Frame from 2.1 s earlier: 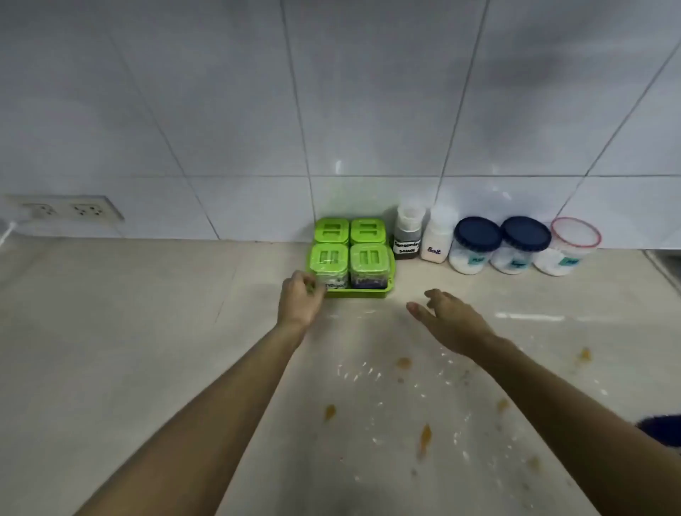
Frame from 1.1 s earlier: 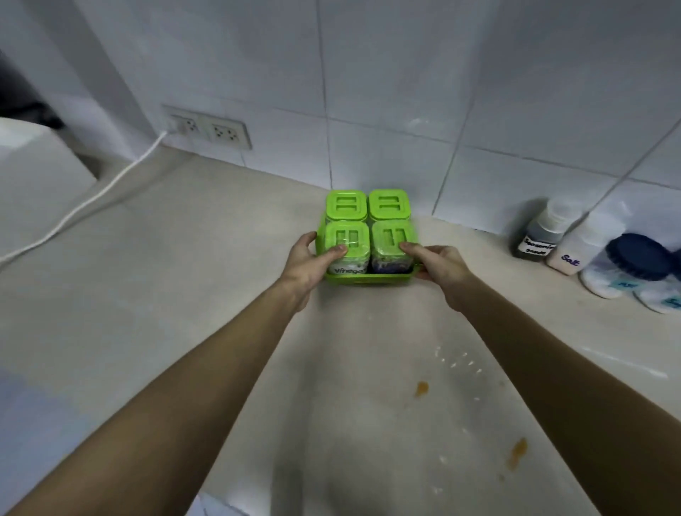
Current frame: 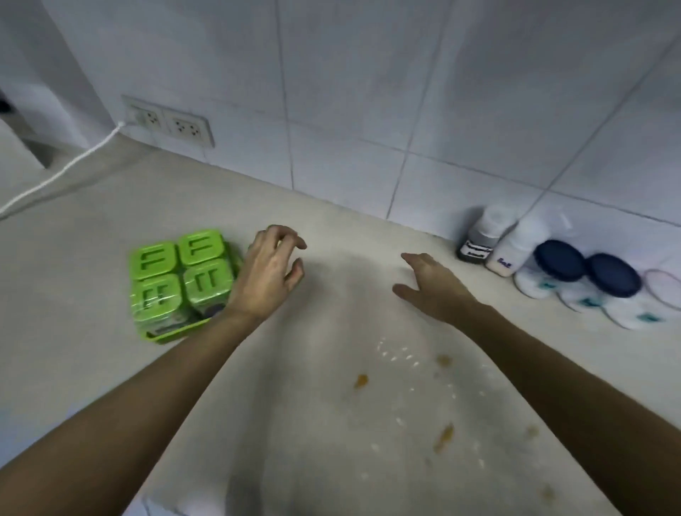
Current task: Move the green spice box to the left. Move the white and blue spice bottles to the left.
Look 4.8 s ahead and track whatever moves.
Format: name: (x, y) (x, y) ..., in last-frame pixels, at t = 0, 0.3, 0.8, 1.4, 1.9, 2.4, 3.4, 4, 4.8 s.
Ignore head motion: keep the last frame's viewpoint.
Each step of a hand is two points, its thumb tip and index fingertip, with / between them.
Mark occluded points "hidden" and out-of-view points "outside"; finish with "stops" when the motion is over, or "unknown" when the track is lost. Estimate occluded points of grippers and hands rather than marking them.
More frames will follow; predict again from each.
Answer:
dark spice bottle with white cap: (483, 235) (483, 235) (490, 250) (339, 231) (261, 239) (260, 230) stops
white salt bottle: (515, 247) (515, 247) (511, 250) (402, 228) (292, 231) stops
white jar with blue lid: (549, 269) (549, 269) (549, 269) (549, 269) (549, 269) (549, 269) (496, 259) (300, 276) (267, 272)
left hand: (305, 263)/(310, 248) (465, 247)/(468, 216) (501, 236)/(506, 217) (337, 218)/(333, 200) (261, 228)/(258, 207) (329, 259)/(330, 235) (437, 304)/(424, 294) (270, 356)/(266, 338) (342, 355)/(347, 341)
right hand: (405, 284)/(415, 254) (551, 273)/(556, 250) (523, 244)/(533, 220) (403, 221)/(407, 194) (290, 221)/(286, 196) (418, 263)/(419, 238) (489, 280)/(498, 240) (290, 296)/(297, 256) (406, 321)/(419, 297)

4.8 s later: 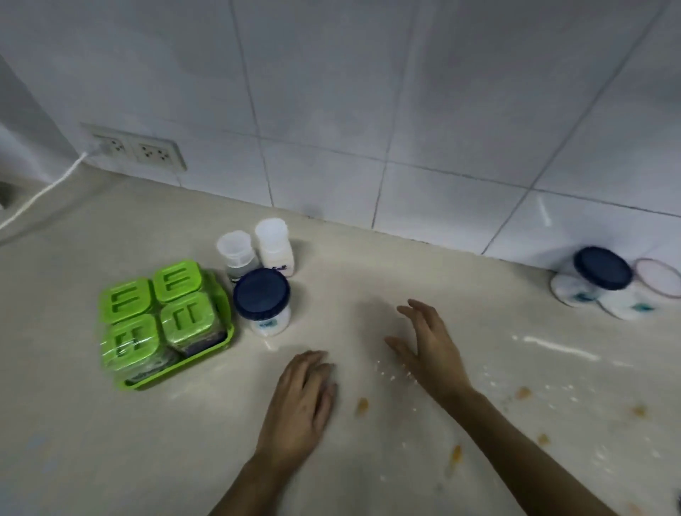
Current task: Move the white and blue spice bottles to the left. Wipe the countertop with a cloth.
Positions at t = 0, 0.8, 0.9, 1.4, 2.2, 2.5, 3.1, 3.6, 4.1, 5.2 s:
white jar with blue lid: (591, 277) (592, 278) (594, 276) (385, 309) (299, 281) stops
clear jar with red-rimmed lid: (644, 288) (637, 287) (640, 287) (460, 286) (341, 266) (345, 268) stops
dark blue cloth: hidden outside outside hidden hidden hidden outside outside (508, 511) (488, 452)
left hand: (335, 383)/(339, 366) (615, 291)/(598, 253) (618, 290)/(601, 252) (404, 329)/(380, 286) (309, 296)/(288, 267) (318, 292)/(290, 267) outside/(566, 504) outside outside/(401, 500) (305, 469)/(286, 414)
right hand: (399, 338)/(409, 310) (629, 295)/(655, 262) (632, 295)/(657, 264) (445, 308)/(454, 263) (334, 283)/(342, 242) (343, 297)/(351, 239) outside outside outside/(484, 485) (457, 472)/(464, 429)

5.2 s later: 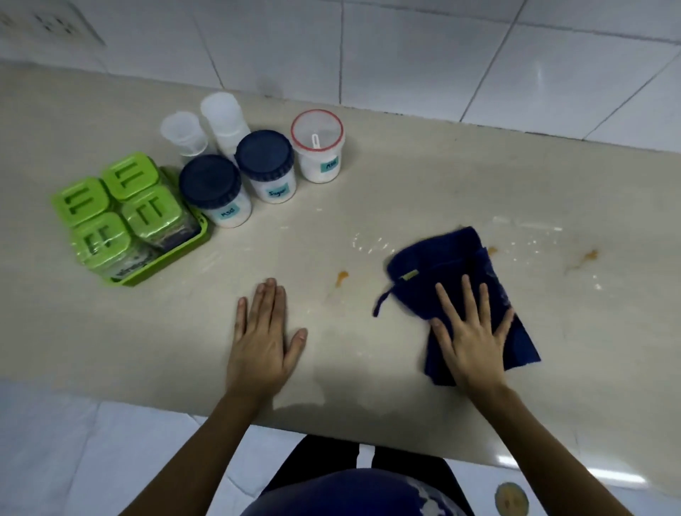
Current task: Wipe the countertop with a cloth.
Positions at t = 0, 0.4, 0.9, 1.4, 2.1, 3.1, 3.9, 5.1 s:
dark blue cloth: (460, 304) (354, 290) (453, 287) (349, 316) (584, 325) (465, 272) (532, 315) (449, 316)
left hand: (300, 329)/(277, 290) (299, 325)/(272, 285) (299, 325)/(274, 285) (325, 333)/(307, 292) (445, 316)/(427, 276) stops
right hand: (431, 318)/(439, 286) (325, 313)/(322, 279) (401, 282)/(417, 257) (355, 343)/(351, 309) (613, 322)/(626, 298) (514, 286)/(513, 255) (614, 341)/(610, 308) (525, 377)/(525, 339)

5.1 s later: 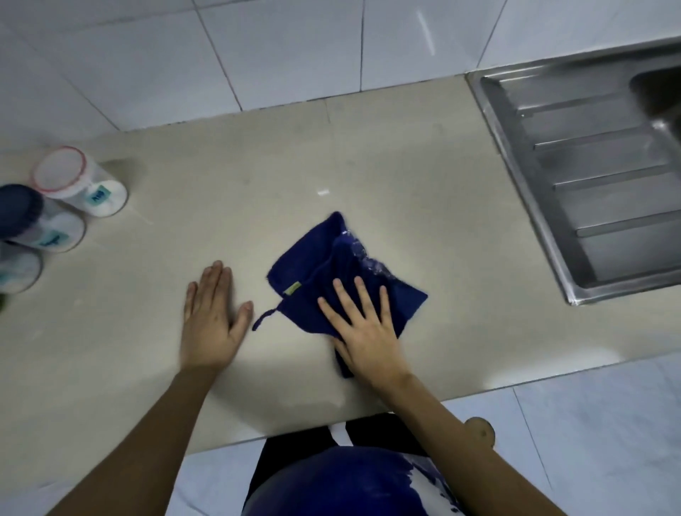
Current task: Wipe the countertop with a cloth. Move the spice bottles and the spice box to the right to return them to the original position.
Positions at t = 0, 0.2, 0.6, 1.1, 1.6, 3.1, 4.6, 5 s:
white jar with blue lid: (13, 268) (13, 268) (13, 268) (13, 268) (13, 268) hidden (17, 254) (74, 231)
white jar with blue lid: (37, 219) (37, 219) (37, 219) (37, 219) (37, 219) (37, 219) (37, 220) (118, 170)
clear jar with red-rimmed lid: (80, 182) (80, 182) (80, 182) (80, 182) (80, 182) (352, 79) hidden (238, 71)
dark blue cloth: (343, 289) (349, 289) (467, 286) (502, 286) (502, 286) (502, 286) hidden hidden
left hand: (246, 302)/(226, 271) (246, 302)/(226, 270) (247, 302)/(226, 274) (187, 325)/(181, 304) (86, 289)/(76, 271) (286, 218)/(280, 203) outside (30, 237)/outside
right hand: (336, 332)/(329, 296) (357, 332)/(349, 297) (454, 319)/(463, 287) (310, 310)/(315, 284) (93, 233)/(81, 188) (358, 102)/(365, 57) (0, 238)/outside (84, 187)/(74, 135)

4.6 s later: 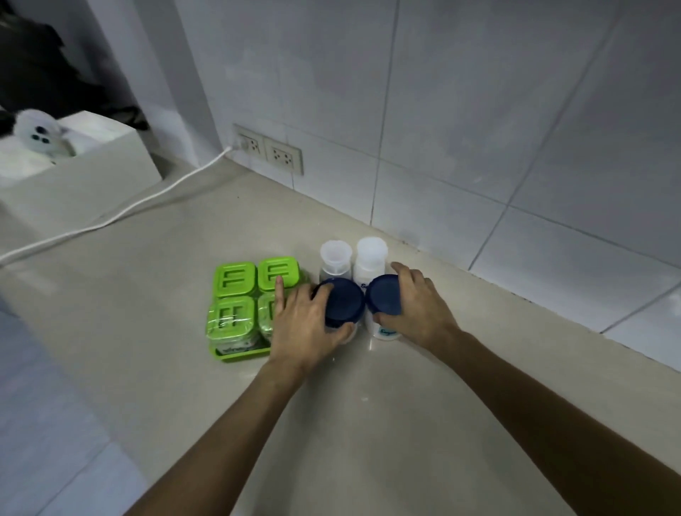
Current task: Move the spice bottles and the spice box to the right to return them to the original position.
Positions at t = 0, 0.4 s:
white jar with blue lid: (339, 307) (408, 332)
white jar with blue lid: (385, 305) (494, 331)
left hand: (350, 323)/(327, 288) (432, 361)/(410, 312)
right hand: (376, 317)/(393, 264) (495, 349)/(515, 302)

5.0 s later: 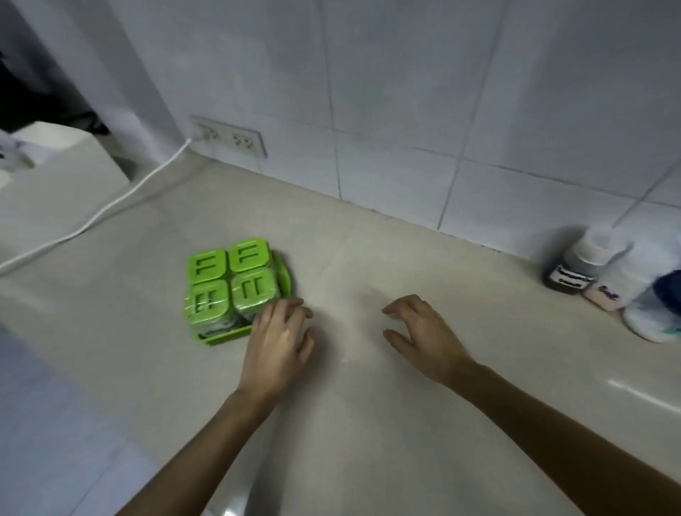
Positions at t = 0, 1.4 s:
green spice box set: (236, 289) (477, 276)
left hand: (306, 333)/(305, 322) (458, 271)/(453, 273)
right hand: (388, 335)/(387, 316) (520, 292)/(518, 313)

